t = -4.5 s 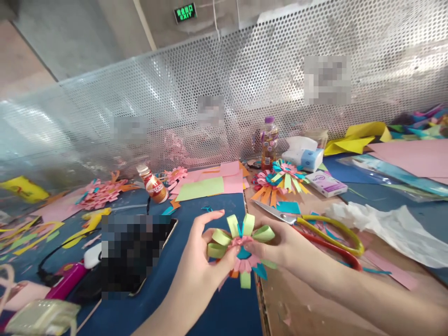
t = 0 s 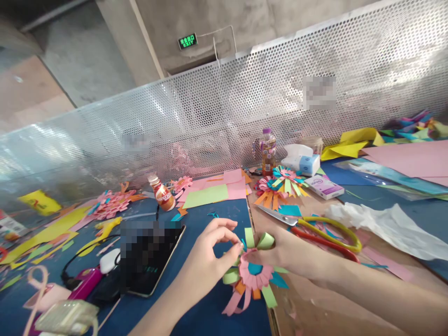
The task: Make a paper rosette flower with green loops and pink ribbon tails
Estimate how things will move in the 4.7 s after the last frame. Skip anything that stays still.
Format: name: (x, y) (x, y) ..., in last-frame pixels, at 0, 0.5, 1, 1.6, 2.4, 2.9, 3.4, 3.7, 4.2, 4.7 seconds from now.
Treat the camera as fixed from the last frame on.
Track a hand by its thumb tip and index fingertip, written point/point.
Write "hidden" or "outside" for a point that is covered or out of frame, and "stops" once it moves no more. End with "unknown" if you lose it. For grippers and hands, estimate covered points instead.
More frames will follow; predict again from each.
paper rosette with green loops and pink tails: (255, 268) (251, 262) (231, 248) (235, 266) (230, 273) (231, 269) (230, 274) (233, 269) (231, 276) (226, 295)
small blue paper loop: (214, 216) (214, 216) (214, 216) (214, 216) (214, 216) (214, 216) (214, 216) (213, 217) (213, 219) (211, 230)
left hand: (239, 245)/(239, 249) (243, 257)/(235, 223) (233, 236)/(231, 223) (229, 236)/(226, 237) (229, 237)/(227, 241) (213, 221)/(214, 223) (210, 215)/(212, 214) (212, 215)/(214, 217) (211, 222)/(212, 220) (206, 232)/(209, 231)
right hand: (248, 265)/(248, 258) (249, 239)/(247, 230) (251, 229)/(249, 229) (250, 245)/(248, 241) (249, 249)/(245, 242) (251, 246)/(248, 240) (246, 251)/(246, 242) (248, 250)/(247, 240) (250, 249)/(249, 240) (253, 248)/(249, 245)

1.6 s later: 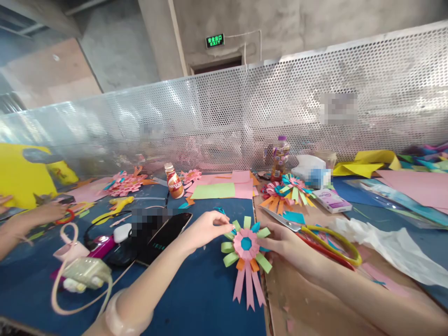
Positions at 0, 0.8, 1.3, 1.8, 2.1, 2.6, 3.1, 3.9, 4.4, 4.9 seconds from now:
paper rosette with green loops and pink tails: (246, 245) (243, 249) (244, 246) (241, 251) (243, 249) (242, 254) (236, 267) stops
yellow hot glue gun: (121, 203) (121, 203) (121, 203) (121, 203) (121, 203) (121, 203) (121, 203) (121, 203) (114, 189) (105, 171)
small blue paper loop: (221, 210) (221, 210) (221, 210) (221, 210) (221, 210) (221, 209) (219, 219) (211, 230) stops
left hand: (235, 226)/(232, 228) (236, 227)/(232, 231) (221, 212)/(221, 214) (216, 208)/(218, 207) (218, 208)/(220, 210) (220, 212)/(221, 210) (214, 220)/(217, 220) unknown

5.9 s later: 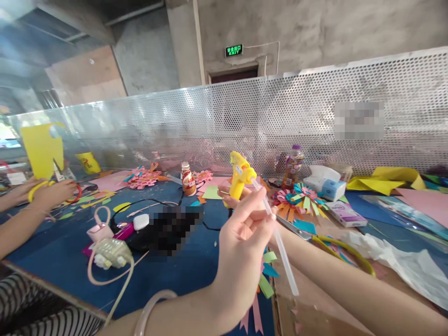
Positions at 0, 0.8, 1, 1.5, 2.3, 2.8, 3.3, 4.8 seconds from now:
yellow hot glue gun: (240, 173) (259, 183) (256, 184) (255, 185) (239, 199) stops
left hand: (272, 216)/(260, 190) (228, 225)/(226, 225) (225, 227)/(226, 226) (223, 214)/(224, 214) (207, 189)/(208, 185) stops
right hand: (233, 204)/(236, 186) (249, 193)/(247, 194) (246, 193)/(243, 192) (246, 194)/(242, 192) (232, 210)/(240, 224) stops

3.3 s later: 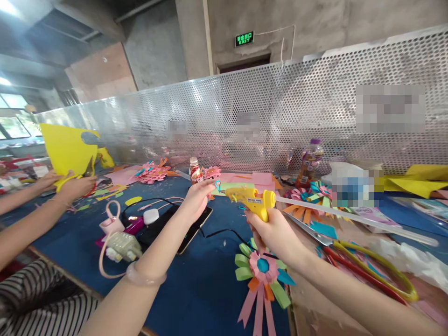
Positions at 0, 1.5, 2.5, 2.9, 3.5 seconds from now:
yellow hot glue gun: (253, 199) (255, 197) (284, 182) (266, 185) (245, 180)
small blue paper loop: (217, 186) (218, 186) (220, 188) (257, 217) (246, 207)
left hand: (218, 186)/(219, 182) (219, 184)/(221, 181) (222, 186)/(221, 186) (259, 214)/(258, 211) (248, 205)/(248, 201)
right hand: (247, 213)/(256, 228) (247, 210)/(256, 226) (276, 185)/(275, 186) (262, 185)/(254, 189) (258, 190)/(252, 202)

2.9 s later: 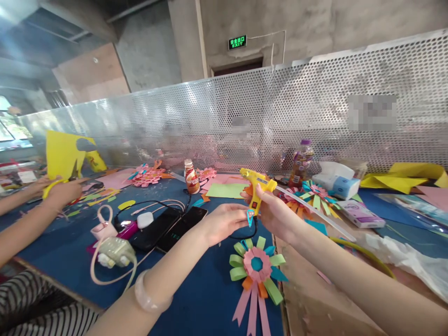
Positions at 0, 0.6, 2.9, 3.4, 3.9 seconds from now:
yellow hot glue gun: (258, 186) (238, 181) hidden (166, 191) (166, 191)
small blue paper loop: (250, 217) (239, 208) (273, 229) (257, 234) (269, 237)
left hand: (252, 214)/(251, 211) (241, 205)/(241, 202) unknown
right hand: (254, 186)/(247, 190) (250, 191)/(246, 203) (277, 222)/(271, 224) (261, 228)/(257, 230) (272, 231)/(269, 234)

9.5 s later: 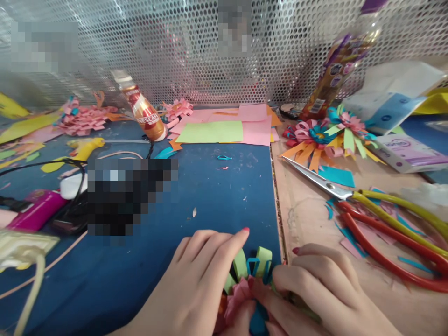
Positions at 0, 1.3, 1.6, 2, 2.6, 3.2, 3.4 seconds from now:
paper rosette with green loops and pink tails: (249, 297) (304, 235) (303, 249) (297, 252) (304, 257) (313, 272) (314, 274)
small blue paper loop: (253, 267) (285, 199) (275, 214) (270, 217) (274, 220) (276, 246) (275, 245)
left hand: (227, 285)/(249, 234) (302, 221)/(274, 179) (302, 239)/(284, 199) (299, 238)/(281, 197) (301, 245)/(273, 189) (316, 264)/(297, 248) (316, 265)/(300, 252)
right hand: (274, 296)/(262, 293) (338, 225)/(308, 194) (322, 238)/(302, 203) (321, 243)/(298, 205) (332, 262)/(311, 220) (337, 288)/(310, 222) (344, 288)/(313, 224)

